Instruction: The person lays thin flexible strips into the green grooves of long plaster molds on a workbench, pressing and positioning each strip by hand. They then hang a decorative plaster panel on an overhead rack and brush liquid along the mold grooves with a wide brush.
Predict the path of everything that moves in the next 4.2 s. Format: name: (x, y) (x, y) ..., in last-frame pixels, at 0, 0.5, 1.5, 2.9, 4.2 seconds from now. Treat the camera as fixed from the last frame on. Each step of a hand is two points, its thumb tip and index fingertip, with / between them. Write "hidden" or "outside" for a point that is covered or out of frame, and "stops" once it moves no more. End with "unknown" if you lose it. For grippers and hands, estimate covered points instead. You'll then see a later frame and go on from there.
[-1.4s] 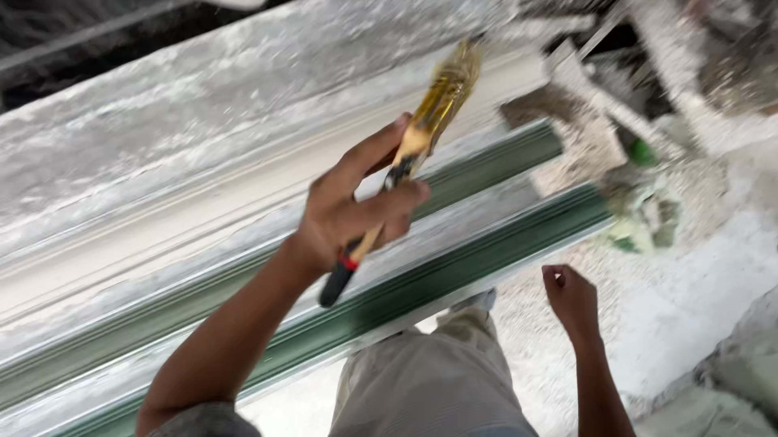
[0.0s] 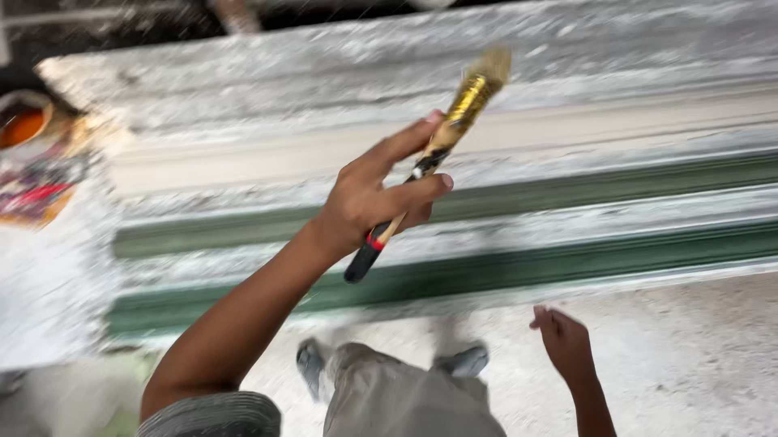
wide paintbrush with black-tipped wooden handle: (432, 158) (132, 227) (232, 319) (341, 325) outside
left hand: (413, 205)/(422, 193) (155, 243)/(162, 235) (228, 334)/(241, 317) (323, 335)/(327, 319) outside/(773, 261)
right hand: (535, 308)/(532, 315) (325, 306)/(329, 300) (298, 347)/(302, 341) (390, 392)/(389, 383) (736, 348)/(728, 340)

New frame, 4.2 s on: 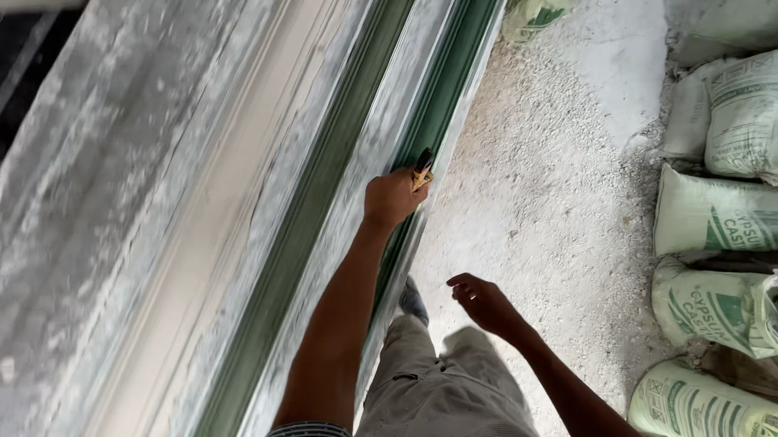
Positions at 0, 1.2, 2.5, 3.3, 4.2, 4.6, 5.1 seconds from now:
wide paintbrush with black-tipped wooden handle: (421, 174) outside (326, 303) outside outside outside outside
left hand: (427, 186)/(409, 188) outside (335, 304)/(321, 288) outside outside outside outside
right hand: (457, 291)/(451, 282) (466, 98)/(476, 76) (417, 324)/(412, 306) outside outside outside (405, 436)/(396, 419)

